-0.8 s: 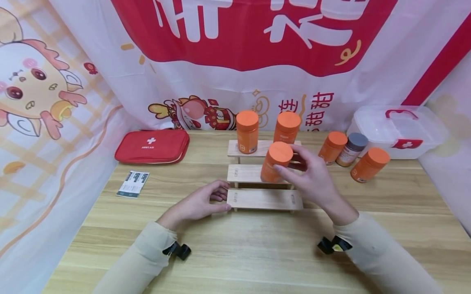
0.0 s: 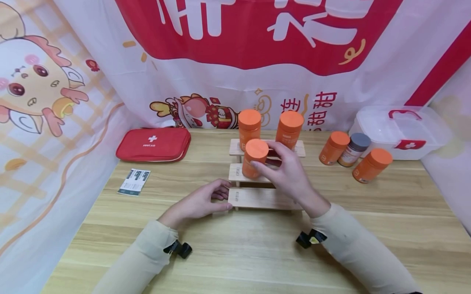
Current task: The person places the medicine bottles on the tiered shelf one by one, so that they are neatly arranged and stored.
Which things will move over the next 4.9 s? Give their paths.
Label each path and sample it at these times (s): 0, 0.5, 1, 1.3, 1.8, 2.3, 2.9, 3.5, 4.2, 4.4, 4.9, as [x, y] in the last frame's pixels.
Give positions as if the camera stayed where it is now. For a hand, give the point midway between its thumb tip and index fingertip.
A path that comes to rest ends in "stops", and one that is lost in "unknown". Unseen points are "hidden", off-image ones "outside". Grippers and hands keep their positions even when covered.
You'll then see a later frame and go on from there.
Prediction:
right hand: [252, 155] [247, 153] [247, 154] [247, 154] [251, 154] [275, 161] [307, 162] [347, 165] [387, 169] [387, 166] [376, 159]

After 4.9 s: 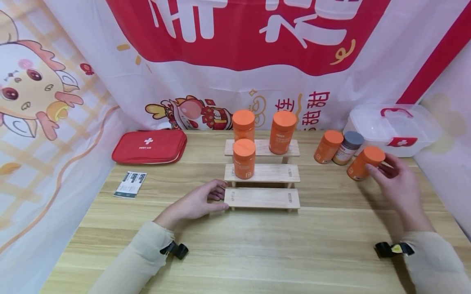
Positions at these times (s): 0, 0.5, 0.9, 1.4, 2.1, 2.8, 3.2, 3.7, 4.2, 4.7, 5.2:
orange medicine bottle: [366, 163] [365, 163] [365, 163] [366, 163] [363, 164] [341, 159] [325, 158] [302, 159] [286, 160] [281, 160] [282, 159]
right hand: [369, 156] [366, 157] [365, 155] [367, 156] [365, 157] [343, 151] [325, 150] [302, 152] [285, 154] [280, 155] [280, 153]

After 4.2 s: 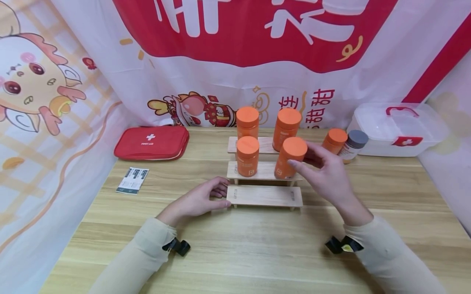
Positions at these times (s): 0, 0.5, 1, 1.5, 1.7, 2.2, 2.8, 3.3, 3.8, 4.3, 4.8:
right hand: [289, 152] [284, 153] [284, 151] [284, 151] [284, 151] [289, 149] [315, 151] [350, 150] [359, 144] [351, 139] [353, 140]

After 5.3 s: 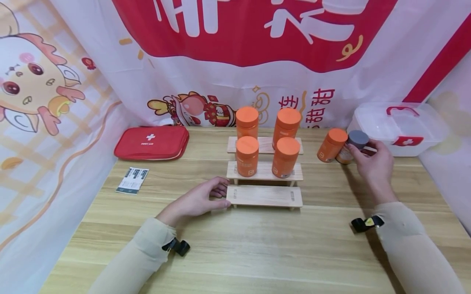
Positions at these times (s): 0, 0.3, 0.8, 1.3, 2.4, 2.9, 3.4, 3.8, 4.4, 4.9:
gray-capped medicine bottle: [352, 146] [353, 149] [360, 156] [362, 162] [323, 181] [291, 187] [269, 186] [257, 185] [248, 184] [246, 183]
right hand: [353, 140] [355, 142] [363, 149] [365, 158] [325, 179] [292, 185] [271, 185] [258, 183] [247, 182] [244, 181]

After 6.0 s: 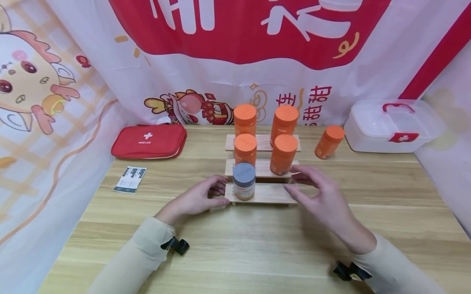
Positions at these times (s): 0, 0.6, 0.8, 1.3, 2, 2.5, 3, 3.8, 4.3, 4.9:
orange medicine bottle: [329, 142] [329, 142] [329, 142] [329, 142] [329, 142] [329, 142] [329, 141] [330, 143] [333, 149] [333, 163]
right hand: [284, 178] [315, 167] [320, 162] [334, 148] [330, 134] [328, 134] [328, 134] [331, 136] [334, 142] [333, 155]

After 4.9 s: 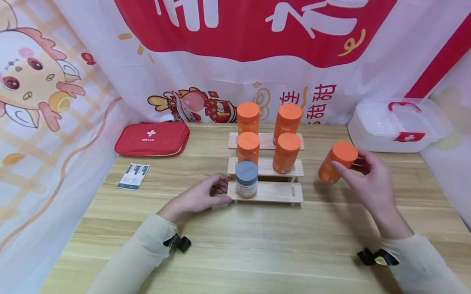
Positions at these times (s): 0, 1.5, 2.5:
orange medicine bottle: [337, 162] [285, 182] hidden
right hand: [337, 154] [282, 176] unknown

